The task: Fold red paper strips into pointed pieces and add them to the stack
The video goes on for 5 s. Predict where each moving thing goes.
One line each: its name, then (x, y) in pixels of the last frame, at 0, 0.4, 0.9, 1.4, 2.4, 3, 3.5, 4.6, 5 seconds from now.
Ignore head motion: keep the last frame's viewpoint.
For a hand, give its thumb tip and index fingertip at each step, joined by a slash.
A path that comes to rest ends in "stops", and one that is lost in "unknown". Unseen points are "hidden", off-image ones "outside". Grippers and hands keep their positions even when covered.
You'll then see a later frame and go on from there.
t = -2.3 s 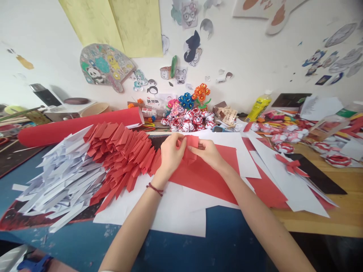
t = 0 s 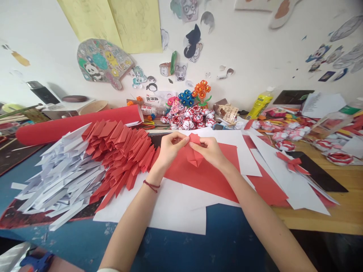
small folded red paper piece: (194, 150) (195, 151) (195, 151) (188, 137) (193, 128) (189, 127) (190, 127) (191, 131) (193, 131)
left hand: (190, 138)/(189, 141) (189, 137)/(188, 140) (190, 138)/(184, 148) (180, 130)/(178, 133) (186, 141)/(192, 134) (190, 139)/(191, 135) (185, 134)/(183, 134) (186, 143)/(191, 142) (186, 143)/(192, 144)
right hand: (190, 143)/(201, 151) (190, 145)/(205, 150) (189, 144)/(195, 150) (198, 134)/(193, 129) (198, 135)/(198, 139) (196, 137)/(195, 138) (196, 137)/(195, 138) (194, 139)/(194, 143) (195, 140)/(195, 145)

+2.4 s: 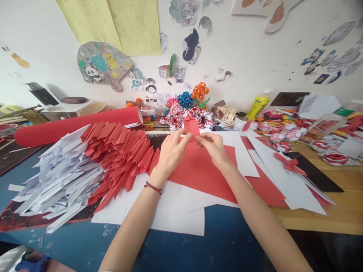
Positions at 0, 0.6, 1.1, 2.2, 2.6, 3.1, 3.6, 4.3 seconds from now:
left hand: (185, 143)/(191, 135) (188, 140)/(190, 136) (184, 135)/(182, 136) (185, 145)/(190, 143) (185, 145)/(191, 145) (188, 143)/(189, 142) (188, 141)/(187, 140) (187, 141)/(187, 139)
right hand: (197, 136)/(197, 140) (195, 138)/(194, 139) (194, 138)/(194, 139) (193, 140)/(193, 144) (193, 142)/(194, 146) (192, 142)/(191, 145) stops

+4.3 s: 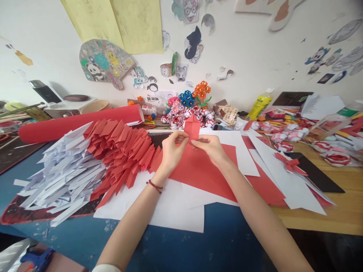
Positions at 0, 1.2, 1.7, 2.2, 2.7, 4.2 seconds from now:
left hand: (188, 139)/(188, 138) (189, 137)/(188, 142) (195, 141)/(191, 146) (192, 138)/(191, 146) (189, 136)/(189, 142) (186, 136)/(186, 141)

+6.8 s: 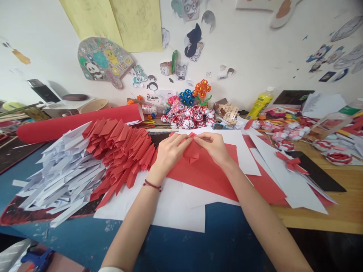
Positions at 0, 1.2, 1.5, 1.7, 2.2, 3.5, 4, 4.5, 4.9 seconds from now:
small folded red paper piece: (192, 148) (191, 150) (191, 151) (191, 151) (191, 152) (190, 151) (190, 154) (193, 151) (196, 140)
left hand: (186, 144)/(193, 140) (191, 138)/(189, 142) (192, 139)/(190, 144) (191, 139)/(189, 144) (191, 140)/(188, 145) (189, 138)/(188, 143) (188, 144)/(187, 147) (185, 144)/(186, 146) (185, 138)/(185, 141)
right hand: (195, 138)/(193, 139) (192, 142)/(190, 143) (191, 143)/(190, 144) (191, 144)/(190, 144) (190, 145)/(189, 145) (193, 142)/(193, 143) (190, 145)/(190, 146) (194, 141)/(195, 141) (205, 130)/(206, 134)

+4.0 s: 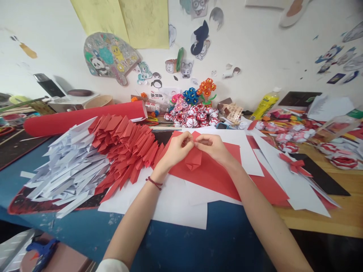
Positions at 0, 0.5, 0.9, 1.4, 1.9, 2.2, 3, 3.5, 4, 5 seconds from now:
small folded red paper piece: (194, 153) (197, 149) (200, 138) (198, 139) (196, 146) (196, 152) (196, 154) stops
left hand: (193, 142)/(192, 145) (190, 142)/(190, 145) (190, 136)/(189, 139) (191, 139)/(187, 144) (190, 147)/(186, 148) (189, 153)/(188, 150) (187, 151)/(194, 150) (190, 155)/(192, 155) (190, 155)/(189, 157) (186, 156)/(187, 158)
right hand: (194, 143)/(195, 145) (198, 139)/(199, 139) (210, 129)/(211, 133) (207, 137)/(208, 139) (203, 145)/(208, 149) (203, 154)/(206, 153) (203, 151)/(200, 151) (207, 153)/(201, 157) (207, 155)/(202, 159) (208, 154)/(201, 155)

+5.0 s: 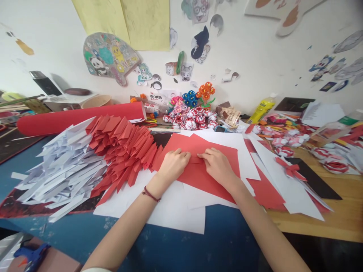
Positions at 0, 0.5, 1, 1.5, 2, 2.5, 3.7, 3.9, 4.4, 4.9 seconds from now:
left hand: (184, 159)/(185, 161) (185, 156)/(184, 158) (188, 157)/(185, 158) (189, 159)/(187, 160) (189, 159)/(187, 162) (186, 159)/(188, 161) (187, 158)/(191, 158) (185, 159)/(188, 160) (187, 159)/(191, 158) (185, 159)/(192, 155)

